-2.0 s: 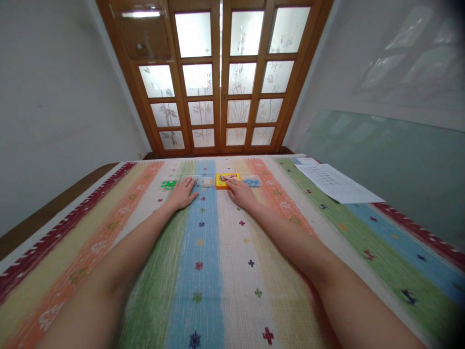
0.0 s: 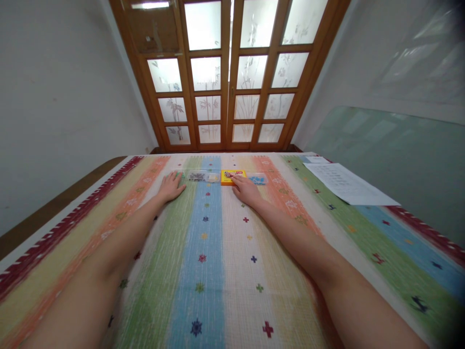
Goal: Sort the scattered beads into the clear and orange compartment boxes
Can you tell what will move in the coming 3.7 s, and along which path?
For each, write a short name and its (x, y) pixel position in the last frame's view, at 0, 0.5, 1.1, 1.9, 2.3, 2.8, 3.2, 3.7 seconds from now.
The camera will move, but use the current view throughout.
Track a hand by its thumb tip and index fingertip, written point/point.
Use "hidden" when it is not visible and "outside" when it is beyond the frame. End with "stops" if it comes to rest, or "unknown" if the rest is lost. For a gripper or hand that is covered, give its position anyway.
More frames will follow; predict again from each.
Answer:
clear box of green beads: (177, 177) (177, 178) (179, 178) (178, 179) (179, 179) (192, 178) (217, 178) (221, 179)
clear box of dark beads: (197, 176) (197, 176) (197, 176) (197, 176) (197, 176) (211, 177) (239, 178) (244, 179)
clear box of pale beads: (213, 177) (213, 177) (213, 177) (213, 177) (213, 177) (226, 177) (252, 178) (256, 179)
orange box with yellow picture lid: (233, 177) (233, 177) (233, 177) (233, 177) (233, 177) (246, 175) (272, 176) (277, 176)
clear box of blue beads: (256, 179) (256, 179) (256, 179) hidden hidden (267, 178) (295, 180) (300, 180)
left hand: (185, 186)/(182, 174) (188, 184)/(187, 174) (190, 187)/(191, 176) (190, 188)/(190, 176) (191, 189)/(191, 177) (205, 189)/(202, 176) (231, 189)/(227, 176) (236, 190)/(232, 176)
right hand: (234, 188)/(230, 178) (235, 186)/(231, 179) (237, 181)/(231, 175) (250, 180)/(248, 176) (249, 182)/(247, 177) (257, 183)/(256, 176) (284, 185)/(282, 177) (290, 186)/(287, 176)

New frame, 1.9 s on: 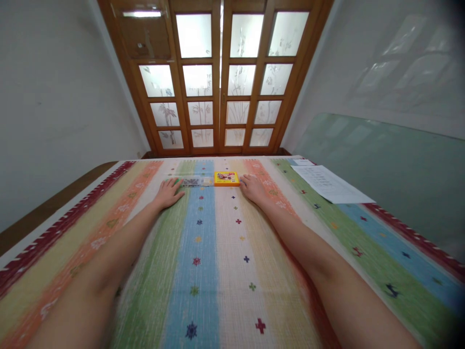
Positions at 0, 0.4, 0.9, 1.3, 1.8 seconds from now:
clear box of green beads: (171, 183) (172, 183) (185, 182) (209, 181) (213, 182)
clear box of dark beads: (190, 182) (190, 182) (203, 181) (229, 181) (233, 182)
clear box of pale beads: (206, 181) (206, 181) (218, 180) (242, 180) (246, 181)
orange box with yellow picture lid: (227, 178) (227, 178) (237, 178) (262, 178) (266, 178)
clear box of blue beads: hidden hidden (258, 180) (283, 182) (288, 181)
left hand: (183, 192)/(183, 180) (184, 192)/(184, 181) (198, 192)/(195, 180) (224, 192)/(219, 179) (229, 193)/(224, 179)
right hand: (242, 183)/(240, 179) (240, 184)/(239, 180) (248, 185)/(247, 179) (274, 186)/(272, 179) (279, 188)/(276, 178)

